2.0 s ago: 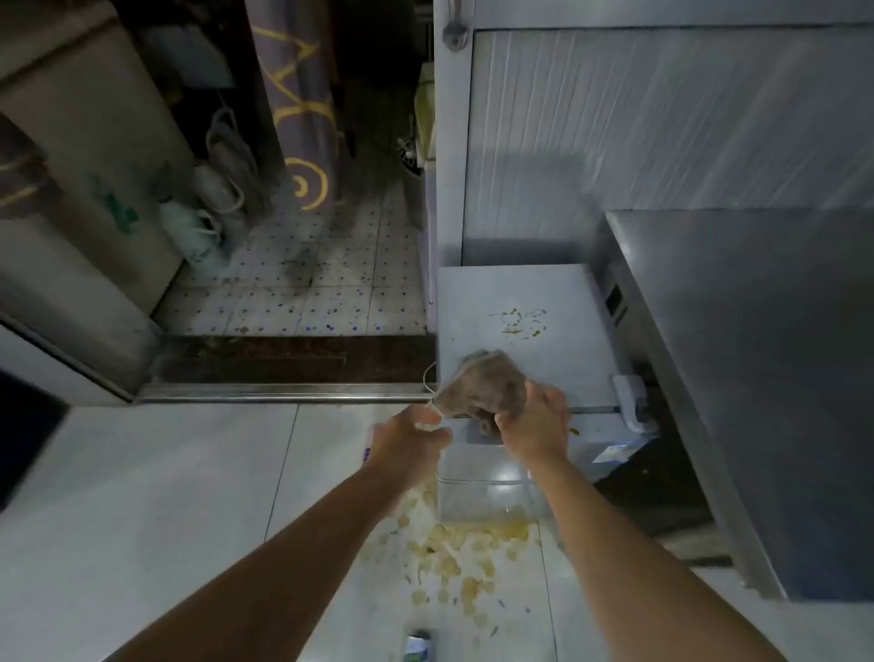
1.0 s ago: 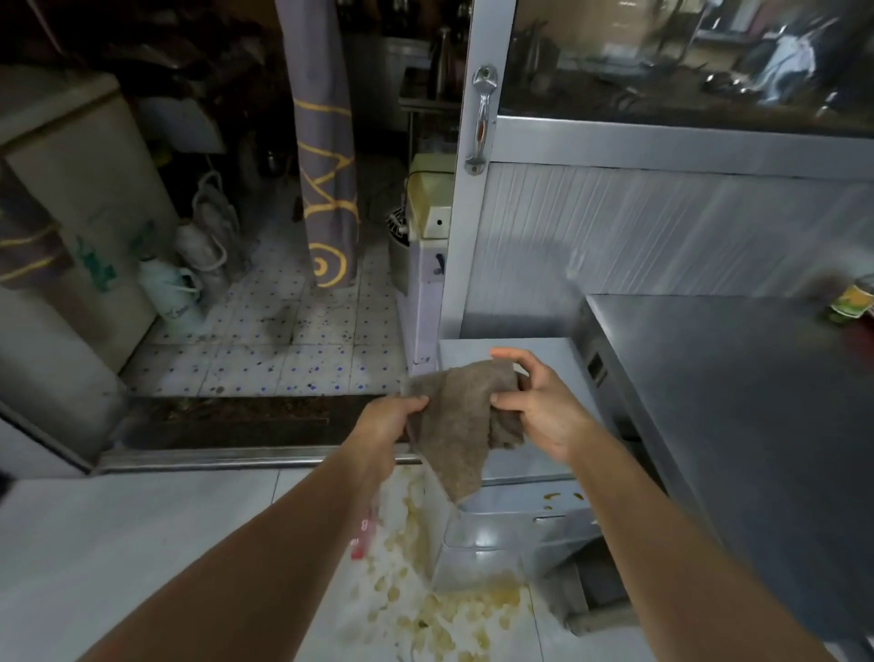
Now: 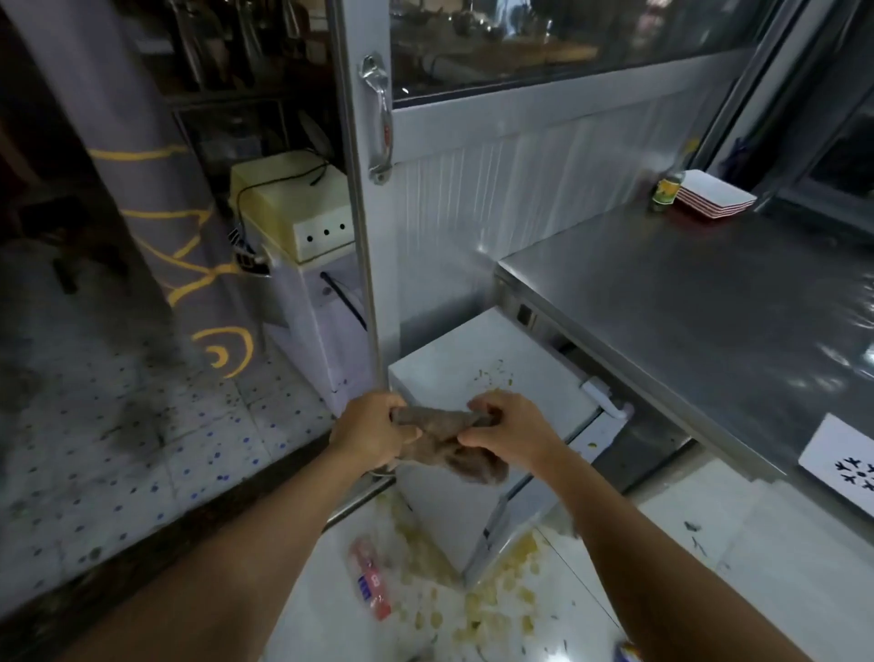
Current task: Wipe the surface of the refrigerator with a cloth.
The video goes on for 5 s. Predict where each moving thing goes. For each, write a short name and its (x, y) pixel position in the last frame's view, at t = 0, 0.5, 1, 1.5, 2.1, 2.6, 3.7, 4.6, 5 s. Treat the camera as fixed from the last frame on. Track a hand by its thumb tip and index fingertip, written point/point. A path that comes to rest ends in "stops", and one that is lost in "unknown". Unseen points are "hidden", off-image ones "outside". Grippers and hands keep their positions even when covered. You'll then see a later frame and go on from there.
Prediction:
gray-brown cloth: (448, 440) (515, 334) (499, 352) (532, 372) (589, 415) (586, 430) (600, 373) (626, 394) (593, 373)
left hand: (416, 425)/(406, 430) (446, 367)/(442, 342) (438, 360)/(449, 335) (440, 371)/(451, 348) (504, 407)/(522, 383) (515, 414)/(532, 389) (532, 395)/(547, 366) (530, 397)/(546, 369) (498, 367)/(511, 339)
right hand: (459, 437)/(475, 431) (530, 349)/(528, 327) (491, 367)/(504, 346) (521, 385)/(542, 370) (573, 431)/(602, 416) (565, 444)/(597, 432) (580, 390)/(596, 367) (604, 406)/(635, 394) (577, 386)/(597, 366)

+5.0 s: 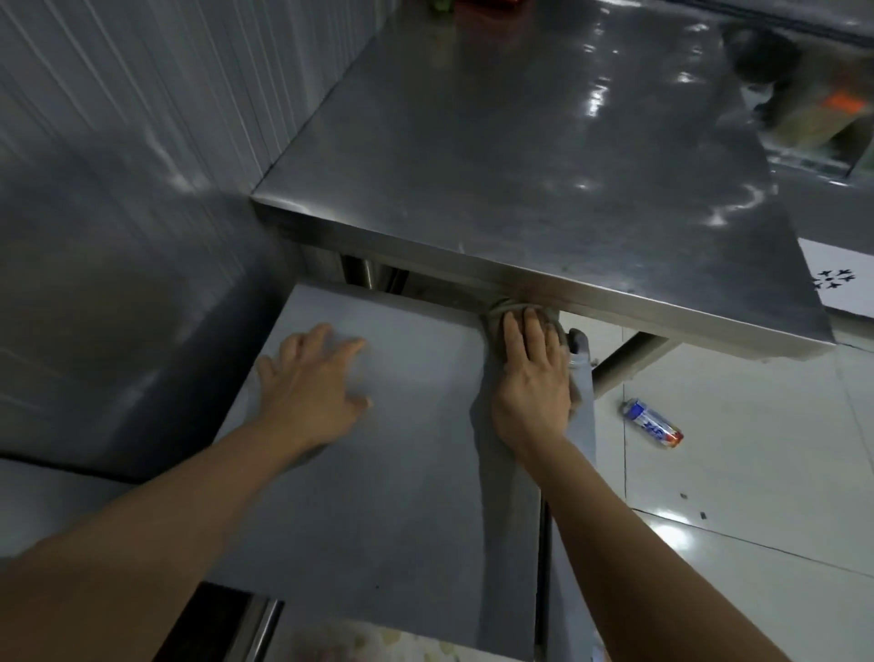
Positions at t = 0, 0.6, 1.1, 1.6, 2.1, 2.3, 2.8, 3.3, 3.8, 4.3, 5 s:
gray-brown cloth: (518, 322) (371, 308) (351, 292) (338, 286) (248, 355) (216, 411) (281, 433) (396, 430) (498, 459) (523, 545) (494, 617)
left hand: (372, 395)/(363, 332) (347, 407)/(328, 335) (332, 427)/(308, 353) (299, 444)/(239, 366) (282, 469)/(218, 436) (259, 501)/(197, 487) (256, 501)/(216, 447) (350, 497)/(324, 435) (474, 503)/(450, 435) (474, 543)/(455, 465) (430, 609)/(409, 528)
right hand: (507, 356)/(518, 307) (366, 352)/(367, 299) (333, 333)/(344, 282) (341, 322)/(342, 277) (263, 388)/(235, 361) (243, 446)/(212, 420) (317, 463)/(288, 434) (433, 467)/(402, 430) (540, 491)/(505, 453) (562, 609)/(530, 551) outside/(502, 622)

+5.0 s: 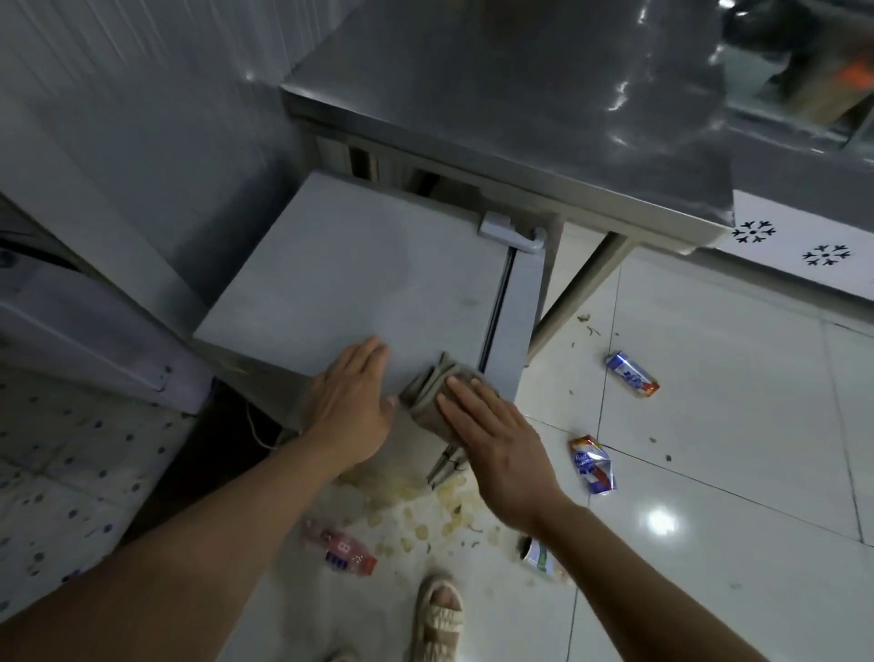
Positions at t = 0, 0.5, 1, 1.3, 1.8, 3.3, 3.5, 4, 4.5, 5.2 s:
gray-brown cloth: (436, 393) (377, 356) (328, 316) (276, 333) (233, 327) (275, 361) (341, 378) (456, 416) (456, 417) (464, 423)
left hand: (391, 388)/(381, 336) (325, 359)/(322, 319) (258, 355)/(239, 313) (229, 361)/(212, 317) (206, 352)/(187, 306) (224, 388)/(228, 343) (245, 397)/(255, 334) (326, 410)/(351, 354) (332, 433)/(352, 358) (365, 403)/(351, 362)
right hand: (466, 443)/(441, 395) (397, 402)/(379, 360) (348, 350)/(334, 307) (303, 380)/(276, 340) (258, 332)/(238, 302) (321, 395)/(275, 381) (387, 421)/(342, 404) (487, 463)/(453, 440) (477, 452)/(456, 436) (461, 441)/(458, 431)

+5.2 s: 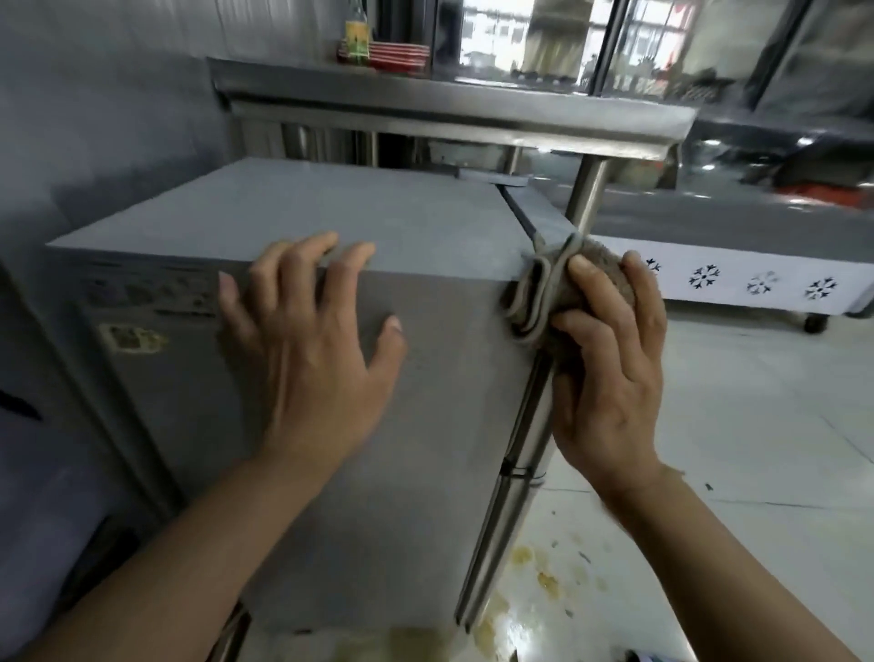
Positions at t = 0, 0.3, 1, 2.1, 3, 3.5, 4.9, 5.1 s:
gray-brown cloth: (560, 293) (539, 382) (455, 383) (227, 350) (130, 328) (144, 380) (425, 410) (422, 497)
left hand: (393, 316)/(358, 252) (380, 314)/(356, 249) (320, 323)/(347, 245) (75, 322)/(74, 228) (104, 457)/(75, 398) (104, 490)/(84, 427) (326, 507)/(305, 430) (345, 524)/(344, 447)
right hand: (563, 331)/(555, 313) (529, 437)/(517, 389) (458, 435)/(432, 392) (267, 410)/(204, 360) (148, 403)/(106, 360) (200, 434)/(138, 393) (429, 463)/(409, 422) (439, 534)/(409, 509)

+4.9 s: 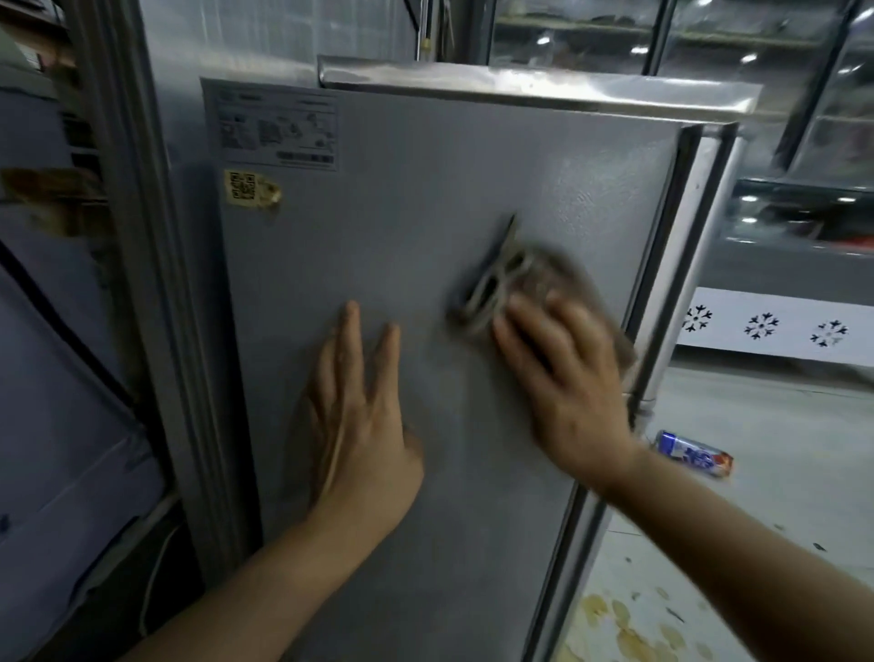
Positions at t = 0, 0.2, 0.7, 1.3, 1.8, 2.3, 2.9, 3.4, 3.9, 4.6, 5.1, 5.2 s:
gray-brown cloth: (526, 291) (506, 433) (599, 389) (589, 407) (565, 381) (500, 368) (401, 395) (331, 364) (256, 387) (265, 559) (333, 557) (335, 569)
left hand: (402, 425)/(390, 323) (421, 450)/(428, 349) (441, 474)/(458, 362) (439, 473)/(459, 365) (382, 548)/(422, 442) (344, 537)/(371, 431) (290, 542)/(319, 448) (284, 537)/(233, 460) (256, 544)/(216, 463) (210, 596)/(208, 512) (286, 586)/(256, 500) (289, 588)/(255, 501)
right hand: (527, 357)/(506, 308) (527, 479)/(491, 446) (609, 444)/(588, 400) (600, 456)/(586, 419) (574, 422)/(567, 391) (495, 417)/(500, 377) (404, 447)/(384, 407) (339, 416)/(327, 377) (282, 421)/(261, 391) (290, 613)/(256, 586) (379, 593)/(340, 561) (376, 607)/(341, 575)

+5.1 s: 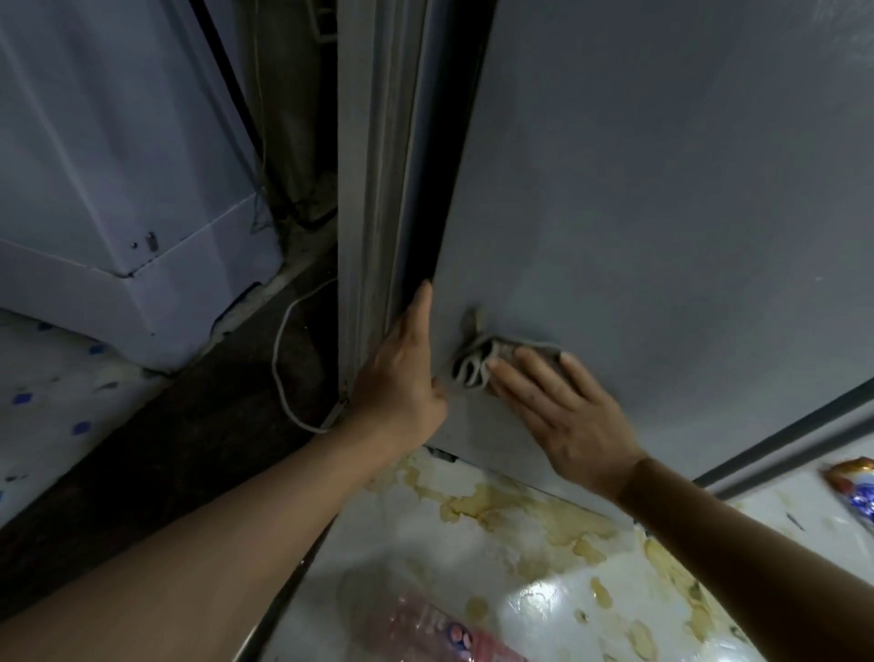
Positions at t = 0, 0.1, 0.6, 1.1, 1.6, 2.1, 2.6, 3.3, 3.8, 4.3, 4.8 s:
gray-brown cloth: (492, 359) (491, 371) (543, 409) (615, 437) (730, 428) (700, 420) (598, 472) (523, 391) (458, 398) (430, 386) (405, 426)
left hand: (446, 371)/(426, 270) (449, 374)/(425, 270) (456, 378)/(424, 277) (463, 380)/(421, 286) (458, 384)/(424, 289) (452, 415)/(419, 328) (445, 417)/(420, 332) (430, 430)/(410, 353) (400, 439)/(408, 363) (391, 429)/(398, 368) (357, 430)/(363, 368)
right hand: (539, 407)/(500, 364) (534, 420)/(495, 379) (564, 438)/(542, 420) (650, 465)/(611, 436) (740, 458)/(732, 435) (735, 451)/(710, 424) (629, 489)/(610, 466) (550, 422)/(530, 389) (487, 417)/(468, 395) (446, 402)/(428, 384) (413, 455)/(374, 423)

